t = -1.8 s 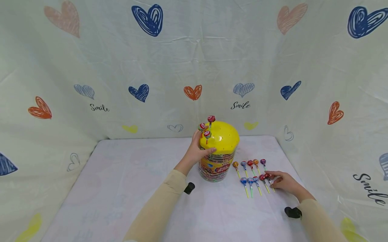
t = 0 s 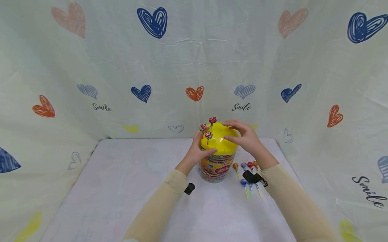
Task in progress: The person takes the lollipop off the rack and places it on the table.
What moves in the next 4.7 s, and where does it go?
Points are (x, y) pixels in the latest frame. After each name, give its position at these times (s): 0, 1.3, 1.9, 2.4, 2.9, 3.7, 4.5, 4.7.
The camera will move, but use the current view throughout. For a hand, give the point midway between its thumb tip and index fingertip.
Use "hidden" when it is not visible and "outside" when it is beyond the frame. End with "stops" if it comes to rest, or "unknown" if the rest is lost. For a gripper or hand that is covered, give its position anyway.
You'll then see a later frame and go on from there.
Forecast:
red lollipop with pale green stick: (213, 120) (215, 117) (246, 128) (260, 146) (269, 162) (271, 173) stops
right hand: (223, 131) (215, 124) (247, 134) (260, 152) (269, 165) (271, 177) stops

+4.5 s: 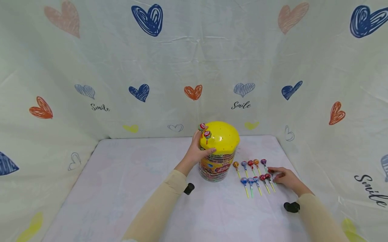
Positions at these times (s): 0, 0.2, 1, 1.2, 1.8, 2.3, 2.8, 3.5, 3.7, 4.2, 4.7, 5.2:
green and pink lollipop with red stick: (207, 135) (207, 135) (207, 135) (207, 135) (207, 135) (207, 135) (207, 135) (214, 131) (223, 132) (248, 141) (263, 154) (274, 163)
right hand: (271, 176) (271, 176) (269, 164) (262, 158) (241, 147) (221, 142) (210, 140) (215, 135) (223, 136) (248, 145) (263, 158) (274, 165)

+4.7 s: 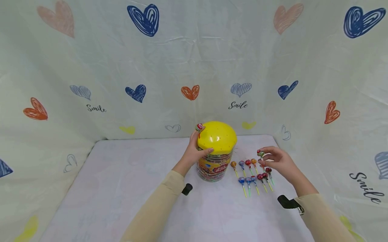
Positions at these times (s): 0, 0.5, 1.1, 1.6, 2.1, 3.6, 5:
green and pink lollipop with red stick: (261, 154) (271, 163) (276, 169) (274, 170) (274, 171) hidden hidden
right hand: (260, 157) (271, 164) (276, 172) (275, 173) (274, 173) (233, 139) (199, 134)

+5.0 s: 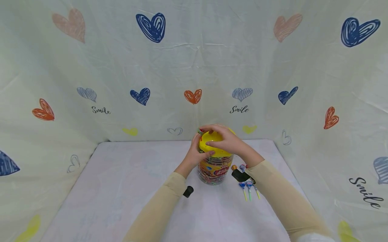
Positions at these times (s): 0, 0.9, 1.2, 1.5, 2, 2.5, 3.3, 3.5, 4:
green and pink lollipop with red stick: (201, 131) (212, 126) (230, 130) (242, 137) (261, 152) (276, 162) (281, 175) stops
right hand: (201, 137) (211, 131) (230, 135) (241, 141) (260, 156) (275, 165) (282, 178) stops

